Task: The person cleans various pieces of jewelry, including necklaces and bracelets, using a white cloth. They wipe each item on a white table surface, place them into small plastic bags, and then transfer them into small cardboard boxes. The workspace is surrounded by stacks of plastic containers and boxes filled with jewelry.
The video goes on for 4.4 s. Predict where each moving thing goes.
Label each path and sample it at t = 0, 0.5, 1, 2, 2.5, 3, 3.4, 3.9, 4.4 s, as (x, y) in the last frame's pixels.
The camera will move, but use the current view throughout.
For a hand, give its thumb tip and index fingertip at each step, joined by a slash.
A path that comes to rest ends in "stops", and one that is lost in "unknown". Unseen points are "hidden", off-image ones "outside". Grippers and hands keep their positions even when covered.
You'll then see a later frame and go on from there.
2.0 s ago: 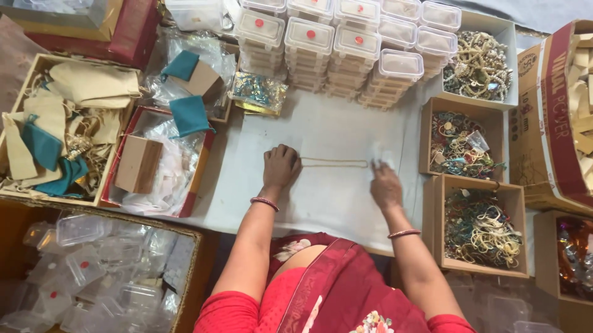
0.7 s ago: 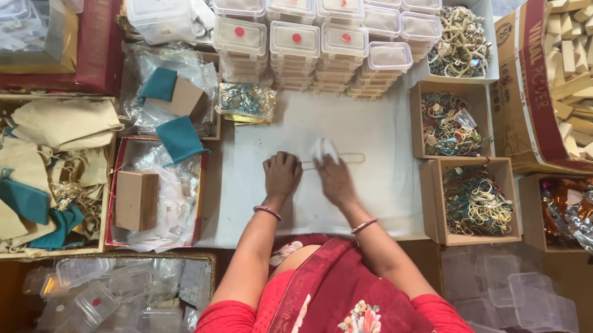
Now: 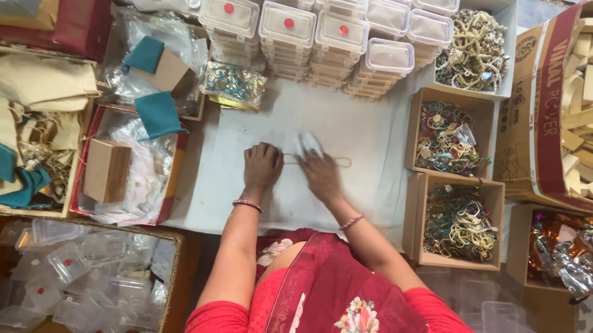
thin gold chain necklace: (337, 161) (306, 157) (317, 159) (327, 161) (314, 154) (316, 153) (327, 156) (314, 150) (309, 148)
white wiping cloth: (309, 145) (328, 139) (364, 150) (297, 145) (373, 150) (352, 152) (295, 140) (366, 144) (342, 141)
left hand: (281, 156)/(275, 151) (281, 155)/(277, 150) (282, 158)/(278, 151) (281, 162)/(281, 158) (283, 154)/(279, 148) (284, 148)/(281, 145) (277, 155)/(273, 149) (279, 147)/(272, 145) (276, 144)/(271, 144)
right hand: (309, 169)/(298, 155) (326, 158)/(320, 145) (360, 173)/(355, 154) (304, 167)/(292, 154) (369, 166)/(365, 152) (354, 172)/(345, 160) (301, 165)/(288, 153) (362, 159)/(358, 142) (344, 166)/(334, 149)

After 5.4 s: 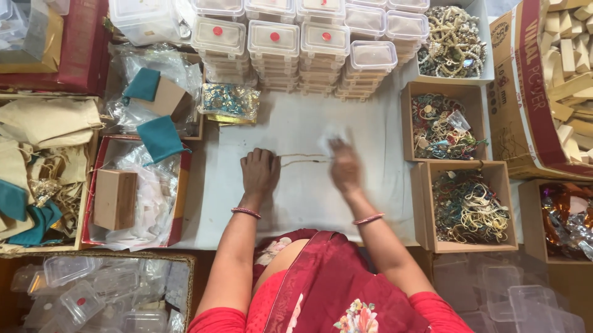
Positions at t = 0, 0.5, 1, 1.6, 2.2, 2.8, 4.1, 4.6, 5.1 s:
thin gold chain necklace: (308, 158) (310, 157) (333, 153) (298, 159) (317, 158) (314, 154) (307, 155) (329, 154) (318, 155)
white wiping cloth: (335, 139) (351, 143) (301, 143) (308, 139) (370, 144) (364, 146) (339, 144) (306, 144) (393, 141)
left hand: (278, 158)/(272, 156) (274, 157)/(269, 155) (287, 165)/(285, 157) (286, 163)/(281, 159) (284, 161)/(279, 158) (279, 153)/(276, 152) (279, 154)/(273, 153) (281, 152)/(276, 148) (286, 153)/(279, 151)
right hand: (339, 154)/(329, 142) (357, 166)/(346, 151) (304, 168)/(295, 155) (316, 158)/(305, 146) (369, 160)/(361, 148) (366, 163)/(358, 152) (339, 162)/(330, 153) (311, 167)/(297, 156) (381, 151)/(384, 138)

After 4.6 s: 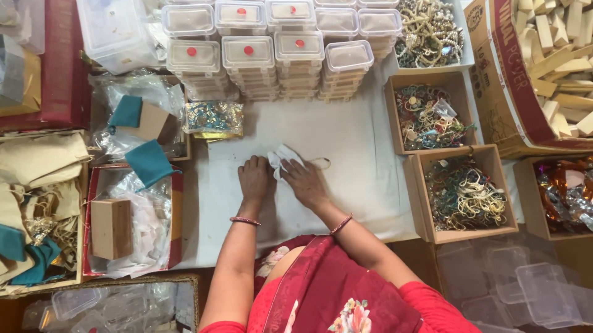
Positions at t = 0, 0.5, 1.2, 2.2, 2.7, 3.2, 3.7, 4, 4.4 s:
thin gold chain necklace: (317, 163) (306, 165) (306, 172) (304, 169) (303, 170) (294, 165) (298, 161) (302, 171) (302, 170)
white wiping cloth: (284, 158) (376, 141) (365, 147) stops
left hand: (269, 166)/(264, 163) (274, 166)/(267, 166) (291, 174)/(287, 164) (299, 153)/(302, 159) (299, 173)/(299, 163) (295, 173)/(296, 160) (299, 170)/(303, 159) (302, 176)/(302, 168) (303, 176)/(305, 176)
right hand: (299, 178)/(285, 169) (369, 154)/(370, 140) (326, 166)/(322, 164) (308, 171)/(308, 167) (307, 174)/(309, 170) (304, 178)/(303, 175) (302, 176)/(304, 172) (306, 175)/(306, 172) (306, 174)/(301, 165)

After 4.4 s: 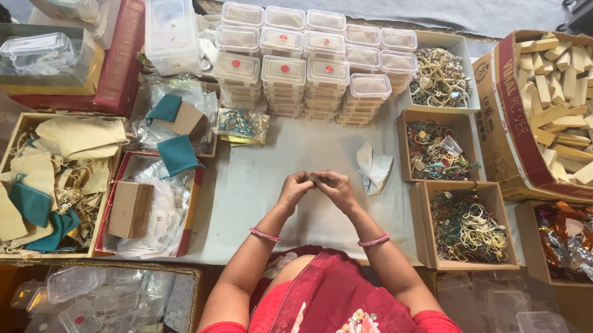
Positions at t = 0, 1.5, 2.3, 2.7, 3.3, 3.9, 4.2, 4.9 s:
thin gold chain necklace: (314, 178) (327, 192) (325, 191) (313, 190) (312, 191) (309, 196) (311, 198) (307, 190)
small clear plastic bag: hidden hidden hidden (233, 177) (305, 180) (305, 181) (302, 184) (298, 187)
left hand: (314, 184)/(315, 184) (186, 188)/(182, 186) (160, 192)/(155, 194) (217, 172)/(209, 169) (299, 187)/(297, 178) (301, 185)/(299, 177) (295, 183)/(293, 174) (292, 187)/(296, 182)
right hand: (317, 182)/(313, 173) (333, 180)/(321, 183) (332, 179)/(320, 183) (318, 181)/(309, 185) (312, 181)/(307, 183) (309, 186)/(305, 190) (309, 188)/(306, 191) (314, 179)/(304, 182)

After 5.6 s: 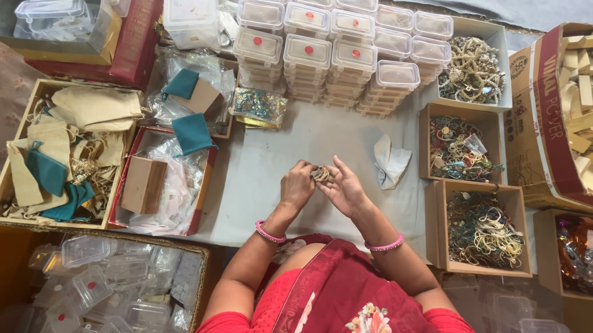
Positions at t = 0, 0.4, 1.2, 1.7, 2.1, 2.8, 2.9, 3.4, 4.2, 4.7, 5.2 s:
thin gold chain necklace: (321, 174) (321, 170) (320, 169) (318, 169) (334, 170) (319, 178) (318, 178) (316, 176) (330, 156) stops
white wiping cloth: (391, 162) (391, 162) (391, 162) (391, 162) (391, 162) (339, 154) (318, 163) (363, 159) (364, 168) stops
small clear plastic bag: (318, 174) (319, 172) (320, 168) (318, 168) (332, 167) (318, 174) (317, 173) (314, 171) (327, 157) stops
left hand: (311, 176)/(316, 169) (315, 173)/(320, 166) (316, 170)/(322, 165) (316, 169)/(320, 163) (332, 173)/(332, 148) (313, 167)/(305, 163) (307, 167)/(302, 163) (304, 165)/(302, 165) (200, 138)/(179, 130) (108, 181)/(102, 178) (119, 148)/(113, 148)
right hand: (339, 158)/(318, 165) (329, 173)/(322, 166) (326, 175)/(327, 166) (321, 178)/(322, 171) (334, 176)/(338, 173) (345, 174)/(337, 162) (327, 184)/(316, 174) (365, 176)/(362, 166) (369, 187)/(364, 170) stops

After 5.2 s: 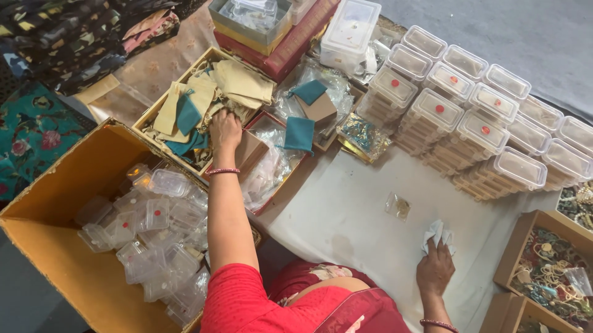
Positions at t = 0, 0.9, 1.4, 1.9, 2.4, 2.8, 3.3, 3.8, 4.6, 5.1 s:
thin gold chain necklace: (401, 207) (401, 207) (401, 207) (412, 219) (424, 231) hidden hidden hidden hidden hidden
white wiping cloth: (437, 236) (444, 238) (454, 229) (500, 245) stops
small clear plastic bag: (397, 206) (397, 206) (397, 206) (396, 197) (417, 226) (406, 222) hidden hidden hidden hidden
beige drawstring pouch: hidden (250, 98) (373, 177) (372, 180) (382, 190) (404, 210) (405, 216) (410, 218) (417, 223) (413, 212)
left hand: (238, 116)/(234, 114) (264, 105)/(259, 99) (379, 212)/(386, 206) (364, 205)/(362, 200) (385, 210)/(383, 207) (400, 215)/(403, 208) (394, 217)/(406, 206) (400, 221)/(418, 213) (415, 222)/(424, 207) (403, 204)/(405, 199)
right hand: (429, 256)/(431, 238) (431, 257)/(434, 239) (431, 254)/(432, 236) (387, 218)/(394, 197) (428, 231)/(428, 228) (421, 227)/(423, 220) (421, 220)/(421, 216) (424, 224)/(423, 219) (414, 238)/(421, 226) (427, 217)/(432, 213)

